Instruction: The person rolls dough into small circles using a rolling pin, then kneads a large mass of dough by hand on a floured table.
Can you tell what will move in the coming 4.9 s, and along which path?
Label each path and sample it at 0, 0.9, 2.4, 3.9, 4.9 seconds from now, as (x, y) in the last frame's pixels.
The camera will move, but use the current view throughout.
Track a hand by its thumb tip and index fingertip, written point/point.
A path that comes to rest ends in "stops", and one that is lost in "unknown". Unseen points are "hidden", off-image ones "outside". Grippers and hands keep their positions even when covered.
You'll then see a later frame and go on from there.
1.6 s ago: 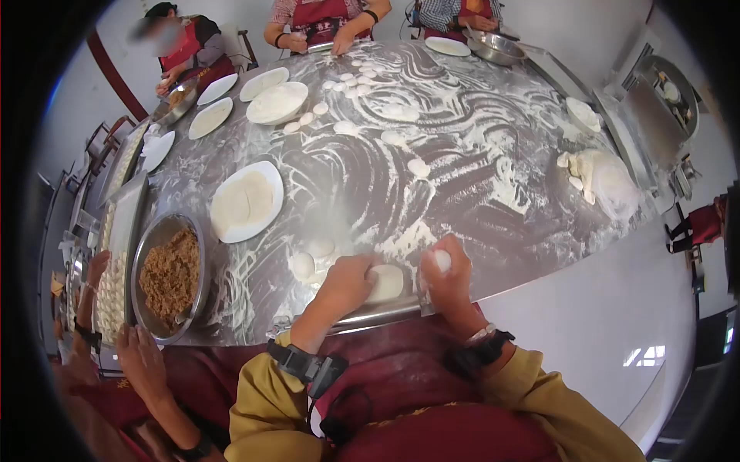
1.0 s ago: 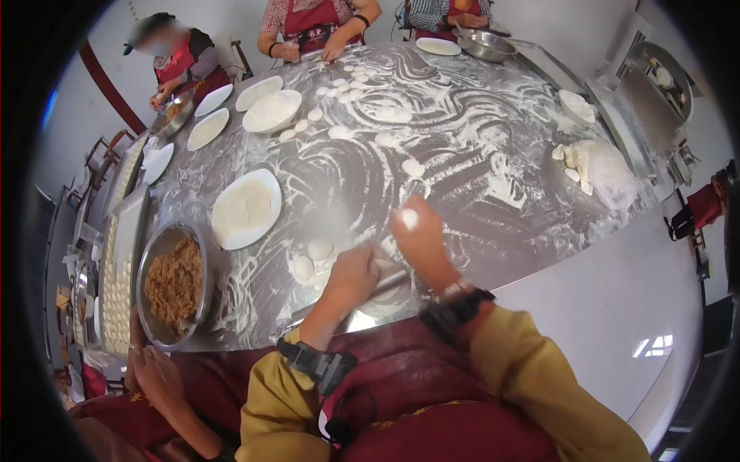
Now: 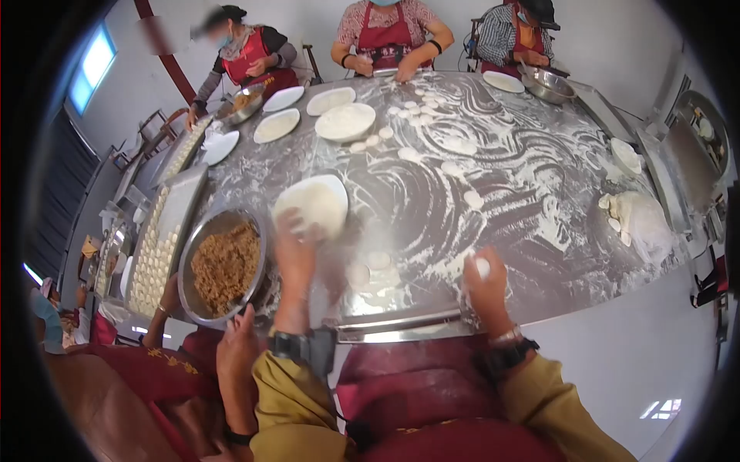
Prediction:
metal rolling pin: (399, 322) (417, 326) (404, 304) (413, 319) (403, 318)
piece of dough: (356, 275) (433, 288) (431, 298) stops
left hand: (312, 225)/(305, 217) (429, 286)/(427, 282) (434, 277)/(433, 273) (421, 283)/(425, 276) (428, 296)/(431, 280)
right hand: (466, 259)/(474, 264) (468, 269)/(475, 273) (454, 232)/(462, 239) (467, 262)/(473, 267) (468, 265)/(476, 267)

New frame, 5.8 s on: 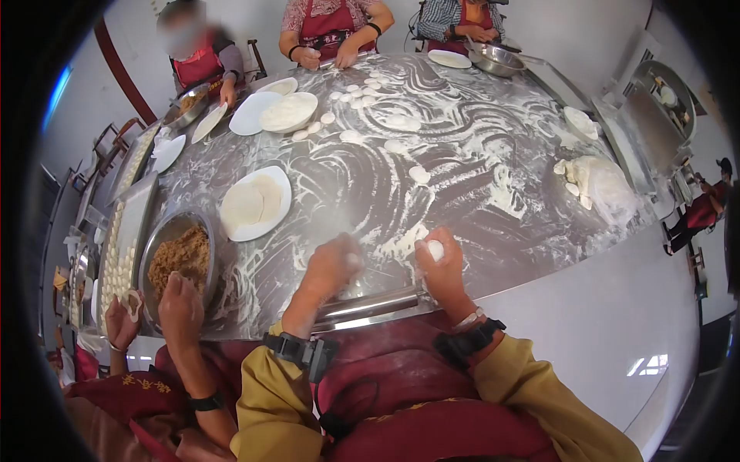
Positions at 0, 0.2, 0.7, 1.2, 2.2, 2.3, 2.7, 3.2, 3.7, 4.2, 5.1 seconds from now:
metal rolling pin: (365, 307) (369, 307) (328, 293) (326, 292) (374, 287) (372, 309) (372, 293) (371, 301) (380, 304) (409, 310) (386, 290)
piece of dough: (351, 259) (387, 265) (380, 277) (384, 286) (387, 290) (384, 283) (389, 278) (386, 275) (383, 278) (354, 282) (252, 202)
left hand: (359, 264)/(360, 253) (388, 264)/(383, 258) (383, 254)/(381, 255) (385, 245)/(381, 242) (383, 258)/(383, 251) (374, 264)/(374, 258) (376, 260)/(376, 254) (373, 263)/(376, 255) (369, 270)/(373, 259) (380, 274)/(376, 265) (358, 162)/(362, 153)
right hand: (415, 245)/(423, 248) (416, 246)/(425, 248) (390, 205)/(400, 205) (389, 200)/(398, 203) (402, 222)/(413, 220) (417, 249)/(426, 247) (406, 225)/(416, 226) (411, 234)/(421, 235) (414, 241)/(425, 241) (424, 248)/(436, 243) (413, 242)/(424, 240)

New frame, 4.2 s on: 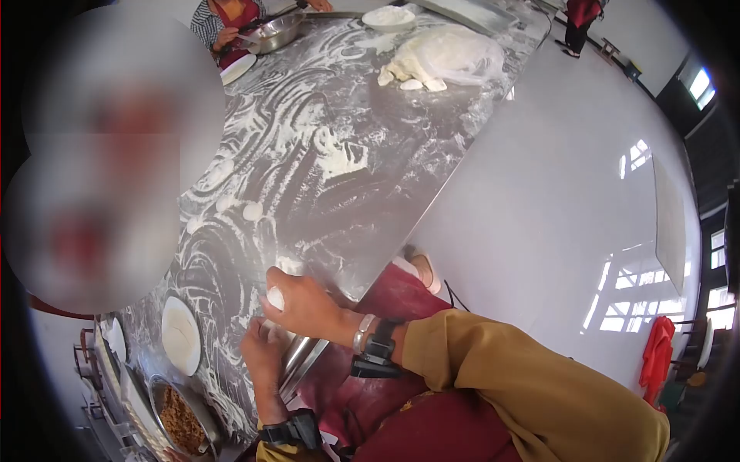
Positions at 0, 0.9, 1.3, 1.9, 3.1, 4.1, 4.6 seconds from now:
metal rolling pin: (296, 360) (264, 361) (264, 350) (275, 368) (255, 373) (258, 371) (267, 358)
piece of dough: (281, 337) (178, 337) stops
piece of dough: (252, 211) (252, 211) (256, 248) (284, 323) (296, 330) (300, 320) (303, 322)
left hand: (277, 329)/(270, 324) (195, 257)/(195, 244) (247, 254)/(252, 240) (271, 328)/(266, 325) (262, 315)/(260, 314) (265, 310)/(265, 301) (269, 311)/(267, 304)
right hand: (265, 301)/(275, 285) (256, 301)/(265, 291) (255, 302)/(262, 290) (260, 300)/(267, 297) (223, 280)/(230, 274) (233, 282)/(241, 275) (237, 282)/(243, 275)

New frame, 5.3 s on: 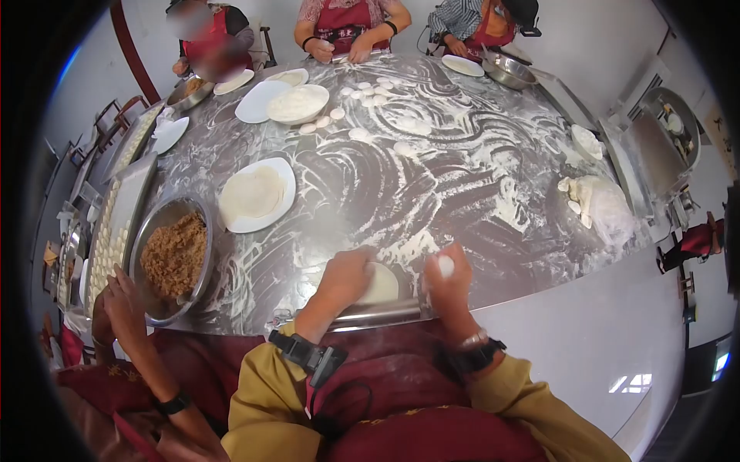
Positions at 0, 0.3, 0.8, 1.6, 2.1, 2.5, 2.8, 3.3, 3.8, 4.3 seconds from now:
metal rolling pin: (372, 313) (351, 293) (353, 306) (382, 283) (356, 301) (370, 307) (369, 299) (371, 304) (374, 310) (371, 315)
piece of dough: (379, 283) (386, 287) (257, 192) stops
piece of dough: (405, 149) (405, 149) (405, 149) (403, 157) (318, 262) (385, 280) stops
left hand: (367, 266)/(369, 262) (375, 266)/(379, 252) (249, 205)/(237, 187) (404, 165)/(409, 158) (325, 263)/(319, 258) (384, 272)/(384, 268) (385, 267)/(379, 264) (382, 267)/(380, 261) (377, 270)/(374, 264) (371, 268)/(370, 264)
right hand: (423, 251)/(433, 254) (405, 218)/(415, 219) (416, 244)/(426, 246) (412, 237)/(422, 235) (413, 240)/(423, 240) (418, 239)/(428, 241) (413, 234)/(422, 234) (415, 238)/(425, 239) (421, 248)/(432, 247) (426, 266)/(436, 266)

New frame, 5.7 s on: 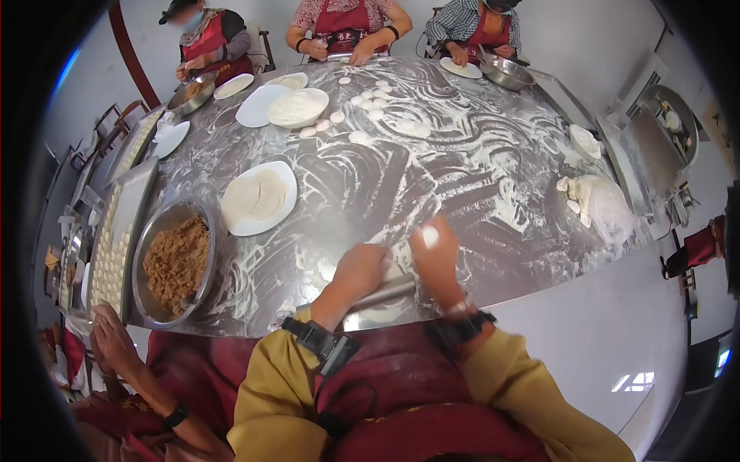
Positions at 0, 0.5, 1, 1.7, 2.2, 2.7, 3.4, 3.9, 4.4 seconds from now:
metal rolling pin: (370, 296) (368, 289) (357, 303) (364, 280) (372, 275) (362, 294) (357, 298) (369, 302) (366, 303)
piece of dough: (390, 284) (386, 279) (260, 195) stops
piece of dough: (361, 137) (361, 137) (361, 137) (361, 137) (410, 188) (372, 254) (372, 254) (355, 267) (338, 280)
piece of dough: (323, 125) (323, 125) (323, 125) (326, 125) (338, 168) (358, 230) stops
piece of dough: (308, 132) (308, 132) (308, 132) (314, 132) (317, 179) (329, 275) (336, 266) stops
left hand: (384, 261)/(383, 255) (379, 266)/(381, 254) (252, 199)/(247, 187) (323, 138)/(319, 128) (398, 194)/(414, 180) (334, 276)/(345, 271) (410, 329)/(423, 310) (376, 260)/(392, 246) (345, 279)/(344, 272)
right hand: (415, 229)/(423, 233) (407, 222)/(417, 221) (412, 237)/(423, 237) (409, 245)/(420, 241) (409, 241)/(418, 237) (406, 226)/(417, 224) (404, 216)/(417, 215) (413, 240)/(426, 239) (415, 242)/(426, 240)

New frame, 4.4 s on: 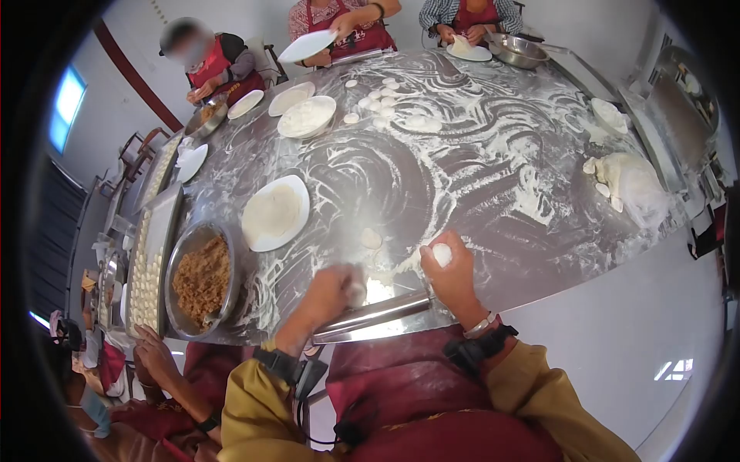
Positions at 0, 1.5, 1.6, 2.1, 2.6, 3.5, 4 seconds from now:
metal rolling pin: (372, 314) (383, 316) (358, 305) (359, 302) (365, 302) (378, 306) (367, 323)
piece of dough: (353, 289) (404, 289) (404, 293) (403, 289) (400, 293) (403, 289) (330, 243)
left hand: (356, 289)/(355, 282) (388, 280)/(388, 278) (393, 268)/(392, 265) (395, 267)/(395, 263) (399, 264)/(400, 258) (387, 277)/(394, 269) (319, 242)/(316, 231)
right hand: (421, 249)/(433, 246) (429, 254)/(439, 254) (407, 220)/(418, 220) (402, 218)/(415, 219) (403, 217)/(415, 217) (417, 232)/(428, 233) (433, 265)/(443, 266)

